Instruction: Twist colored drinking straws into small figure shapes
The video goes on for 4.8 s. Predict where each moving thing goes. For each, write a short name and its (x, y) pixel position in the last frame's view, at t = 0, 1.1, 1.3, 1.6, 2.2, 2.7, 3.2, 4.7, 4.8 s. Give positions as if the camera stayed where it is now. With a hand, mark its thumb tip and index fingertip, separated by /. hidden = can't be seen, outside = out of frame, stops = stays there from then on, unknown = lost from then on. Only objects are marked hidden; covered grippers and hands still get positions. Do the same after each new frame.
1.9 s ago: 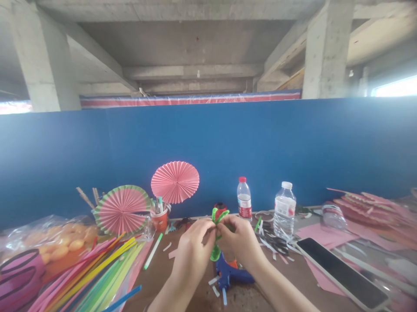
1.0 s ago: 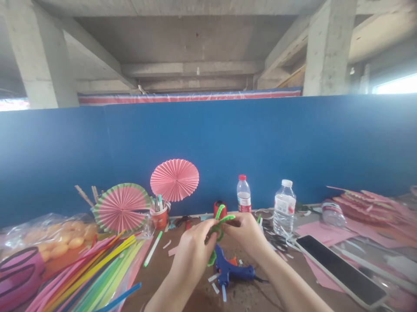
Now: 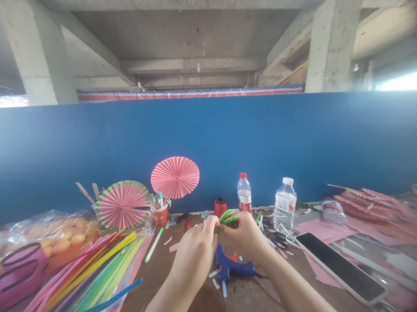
green pipe cleaner figure: (223, 222) (216, 239) (217, 239) (217, 239) (213, 234) (213, 235) (210, 239) (217, 235) (216, 238)
left hand: (210, 235)/(218, 228) (214, 227)/(215, 220) (215, 227)/(216, 221) (215, 227)/(215, 223) (208, 228)/(213, 223) (210, 227)/(214, 226) (214, 222)/(214, 226) (211, 240)/(216, 241) (211, 239)/(215, 241)
right hand: (224, 227)/(222, 234) (223, 223)/(220, 227) (223, 223)/(220, 226) (223, 223)/(219, 227) (221, 225)/(216, 227) (223, 226)/(216, 226) (221, 223)/(218, 228) (224, 237)/(221, 242) (223, 234)/(219, 240)

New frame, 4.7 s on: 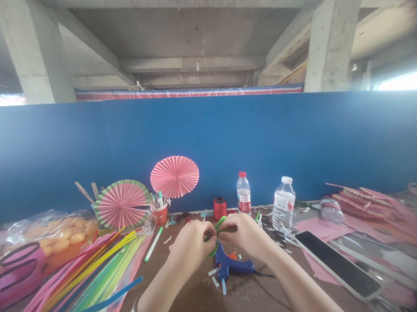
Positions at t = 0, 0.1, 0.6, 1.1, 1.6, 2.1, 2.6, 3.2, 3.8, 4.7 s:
green pipe cleaner figure: (217, 234) (216, 236) (206, 244) (206, 245) (218, 232) (203, 235) (213, 240) (203, 240) (205, 228) (210, 228)
left hand: (211, 239)/(216, 240) (211, 238)/(215, 240) (213, 224)/(212, 229) (213, 229)/(213, 233) (208, 240)/(213, 240) (203, 223)/(205, 226) (206, 245)/(209, 243) (206, 228)/(207, 230) (201, 234)/(203, 234) (201, 236)/(205, 237)
right hand: (224, 235)/(221, 241) (222, 232)/(219, 239) (225, 236)/(214, 229) (221, 228)/(219, 234) (224, 231)/(226, 241) (218, 230)/(222, 242) (221, 231)/(223, 240) (216, 235)/(219, 243) (217, 232)/(214, 237) (217, 232)/(212, 232)

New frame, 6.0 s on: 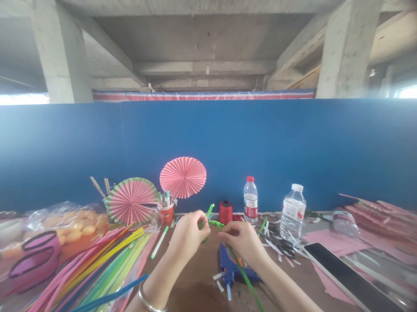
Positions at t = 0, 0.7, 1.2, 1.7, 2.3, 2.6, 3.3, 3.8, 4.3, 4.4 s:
green pipe cleaner figure: (210, 224) (210, 238) (210, 240) (209, 247) (210, 242) (209, 245) (208, 242) (218, 236) (203, 244) (203, 246)
left hand: (204, 227)/(206, 228) (215, 223)/(215, 220) (219, 226)/(220, 227) (219, 233)/(218, 241) (217, 218)/(216, 219) (217, 219)/(217, 226) (213, 223)/(213, 232) (213, 240)/(213, 247) (213, 221)/(213, 229) (217, 229)/(214, 237)
right hand: (221, 233)/(224, 241) (225, 227)/(222, 228) (224, 223)/(221, 222) (221, 230)/(220, 229) (220, 225)/(222, 233) (223, 226)/(221, 232) (225, 232)/(226, 246) (228, 227)/(231, 238) (223, 233)/(223, 242) (226, 229)/(226, 237)

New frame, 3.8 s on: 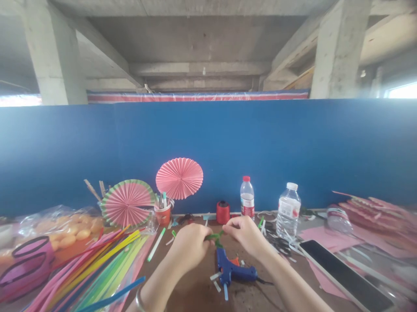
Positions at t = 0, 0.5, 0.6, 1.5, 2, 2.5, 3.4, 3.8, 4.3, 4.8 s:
green pipe cleaner figure: (214, 237) (200, 244) (199, 247) (210, 238) (196, 239) (209, 236) (194, 241) (207, 234) (203, 225) (195, 251)
left hand: (210, 240)/(210, 248) (209, 222)/(209, 229) (213, 230)/(211, 238) (212, 239)/(208, 246) (205, 219)/(204, 228) (209, 239)/(205, 247) (207, 221)/(205, 229) (206, 236)/(201, 244) (203, 226)/(201, 234) (210, 238)/(208, 243)
right hand: (224, 227)/(227, 238) (220, 233)/(220, 243) (223, 229)/(223, 237) (223, 230)/(223, 237) (218, 237)/(216, 243) (222, 229)/(221, 235) (217, 233)/(215, 238) (223, 226)/(222, 232) (220, 233)/(214, 234) (217, 237)/(215, 241)

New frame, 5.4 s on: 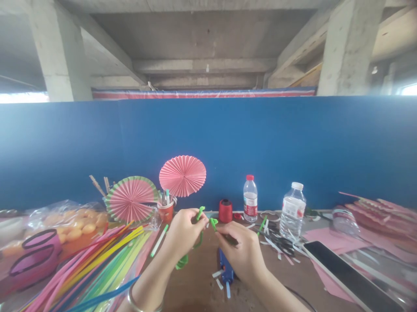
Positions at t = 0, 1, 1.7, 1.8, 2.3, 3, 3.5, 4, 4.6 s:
green pipe cleaner figure: (197, 236) (202, 243) (209, 244) (208, 247) (210, 249) (209, 251) (210, 243) (207, 247) (215, 222)
left hand: (207, 218)/(206, 227) (213, 223)/(209, 231) (217, 238)/(212, 247) (218, 234)/(214, 242) (215, 241)/(218, 240) (219, 233)/(217, 239) (214, 219)/(216, 226) (220, 226)/(221, 234) (213, 224)/(211, 228)
right hand: (221, 233)/(215, 237) (220, 233)/(217, 245) (219, 231)/(221, 236) (218, 230)/(219, 234) (221, 227)/(220, 226) (224, 231)/(220, 233) (223, 234)/(218, 231) (221, 233)/(222, 234) (223, 221)/(225, 236)

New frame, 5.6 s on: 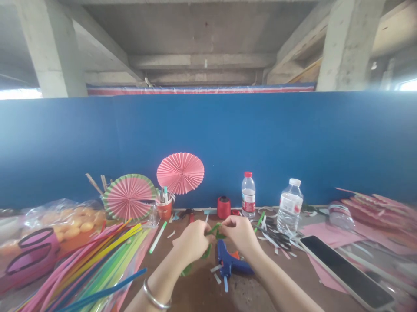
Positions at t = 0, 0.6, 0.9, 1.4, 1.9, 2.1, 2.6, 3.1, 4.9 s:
green pipe cleaner figure: (211, 239) (204, 238) (200, 250) (204, 249) (207, 251) (206, 245) (210, 237) (210, 233) (215, 248)
left hand: (213, 237)/(209, 244) (214, 219)/(213, 226) (217, 239)/(212, 243) (210, 245)/(217, 243) (211, 243)/(214, 239) (210, 234)/(210, 230) (215, 226)/(212, 220) (214, 221)/(212, 218) (220, 232)/(221, 229)
right hand: (221, 229)/(221, 232) (217, 229)/(215, 232) (214, 242)/(218, 244) (221, 245)/(221, 243) (221, 237)/(219, 232) (220, 229)/(218, 221) (223, 224)/(223, 216) (218, 224)/(217, 216) (224, 228)/(224, 226)

